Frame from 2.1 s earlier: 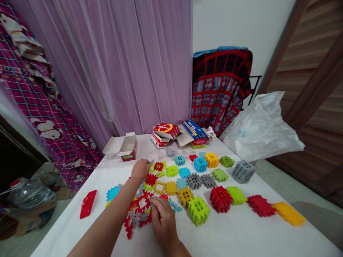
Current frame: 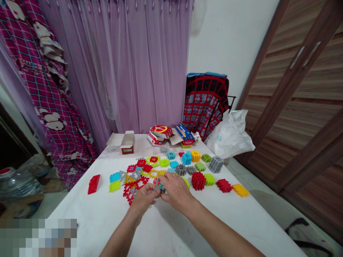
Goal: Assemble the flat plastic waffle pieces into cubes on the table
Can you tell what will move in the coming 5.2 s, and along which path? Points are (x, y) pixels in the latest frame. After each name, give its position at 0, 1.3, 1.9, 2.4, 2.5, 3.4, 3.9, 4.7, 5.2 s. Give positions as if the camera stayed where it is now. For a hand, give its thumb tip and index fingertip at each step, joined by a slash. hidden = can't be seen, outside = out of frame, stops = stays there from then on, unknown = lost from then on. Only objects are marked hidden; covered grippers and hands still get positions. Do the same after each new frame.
gray flat waffle piece: (159, 187) (181, 167) stops
left hand: (160, 189)/(155, 191) (131, 193)/(132, 187) (131, 193)/(132, 187) (131, 193)/(132, 187) (131, 193)/(133, 187) (131, 193)/(132, 187) (131, 193)/(132, 187) (128, 193)/(129, 188) (128, 192)/(129, 189)
right hand: (162, 193)/(159, 181) (184, 173)/(179, 164) (185, 173)/(179, 162) (186, 173)/(179, 162) (185, 174)/(179, 162) (186, 169)/(181, 158) (175, 161)/(172, 158) (143, 190)/(138, 190) (196, 160)/(194, 161)

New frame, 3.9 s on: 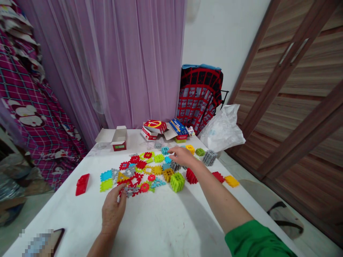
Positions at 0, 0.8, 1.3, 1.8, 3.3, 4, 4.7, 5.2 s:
small stack of gray waffle pieces: (185, 164) (185, 164) (185, 164) (186, 164) (185, 164) (186, 158) (175, 161) (176, 160)
right hand: (170, 157)/(167, 153) (137, 188)/(132, 188) (191, 155)/(188, 155) (188, 165)/(185, 162) (189, 170)/(186, 163) (189, 163)/(187, 158) (179, 165)/(178, 158) (181, 165)/(177, 157)

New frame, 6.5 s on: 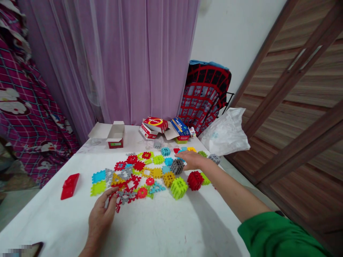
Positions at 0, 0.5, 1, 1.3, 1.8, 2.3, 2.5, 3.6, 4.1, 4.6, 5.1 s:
left hand: (115, 194)/(116, 189) (115, 195)/(116, 189) (115, 195)/(116, 189) (115, 194)/(116, 189) (115, 194)/(116, 189) (115, 193)/(117, 188) (115, 193)/(116, 187) (112, 196)/(114, 189) (122, 204)/(121, 192) (128, 178)/(132, 174) (139, 172)/(138, 171)
right hand: (185, 168)/(174, 157) (184, 168)/(172, 157) (183, 170)/(172, 156) (180, 172)/(168, 156) (179, 172)/(168, 158) (183, 150)/(177, 141) (165, 166)/(158, 160) (148, 196)/(139, 193) stops

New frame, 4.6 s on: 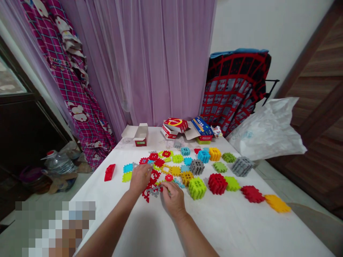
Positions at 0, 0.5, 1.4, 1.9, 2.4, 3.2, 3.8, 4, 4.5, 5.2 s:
solid red waffle piece: (159, 163) (161, 164) (160, 182) (159, 182) (161, 180) (167, 189) (165, 192) (167, 192) (169, 193) (242, 192)
left hand: (150, 171)/(153, 168) (159, 167)/(158, 167) (155, 179)/(155, 181) (157, 182)/(156, 180) (157, 182)/(156, 177) (167, 198)/(161, 182) (166, 198)/(159, 185) (165, 198)/(160, 186) (167, 200)/(163, 186) (158, 197)/(157, 186)
right hand: (166, 187)/(159, 184) (166, 188)/(159, 185) (167, 182)/(165, 178) (165, 185)/(163, 178) (166, 187)/(164, 177) (171, 193)/(170, 199) (171, 195)/(170, 197) (171, 195)/(171, 197) (173, 202)/(172, 182) (237, 200)/(229, 181)

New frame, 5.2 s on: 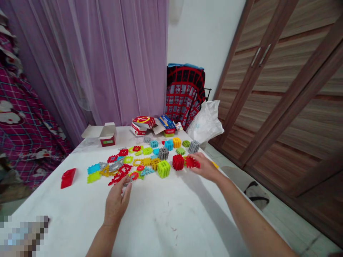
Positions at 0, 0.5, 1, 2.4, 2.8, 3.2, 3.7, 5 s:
solid red waffle piece: (192, 162) (200, 161) stops
left hand: (129, 185)/(128, 177) (129, 184)/(128, 179) (129, 185)/(129, 179) (128, 186)/(128, 179) (125, 185)/(126, 179) (119, 183)/(120, 178) (118, 156)/(115, 154) unknown
right hand: (190, 169)/(185, 158) (207, 164)/(198, 158) (206, 167)/(196, 160) (205, 166)/(194, 156) (169, 165)/(163, 162) (142, 187)/(136, 188) stops

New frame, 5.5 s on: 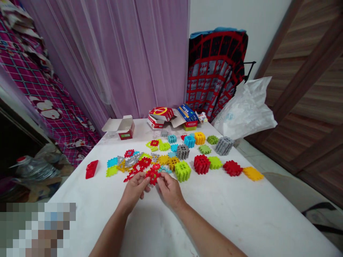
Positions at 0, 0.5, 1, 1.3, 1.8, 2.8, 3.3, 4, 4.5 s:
red waffle piece with window holes: (153, 175) (153, 182) (148, 181) (149, 183) (156, 190) (201, 160) stops
left hand: (151, 177)/(148, 178) (151, 180)/(150, 184) (147, 183)/(144, 187) (148, 187)/(145, 190) (153, 190)/(152, 194) (149, 183)/(149, 187) (145, 180)/(146, 184) (126, 171)/(132, 176) (126, 171)/(133, 175)
right hand: (158, 178)/(156, 179) (159, 177)/(156, 174) (153, 190)/(152, 173) (153, 191)/(148, 175) (160, 195)/(154, 179) (208, 166)/(197, 155) (211, 163)/(196, 151) (155, 145)/(153, 139) (152, 146)/(150, 138)

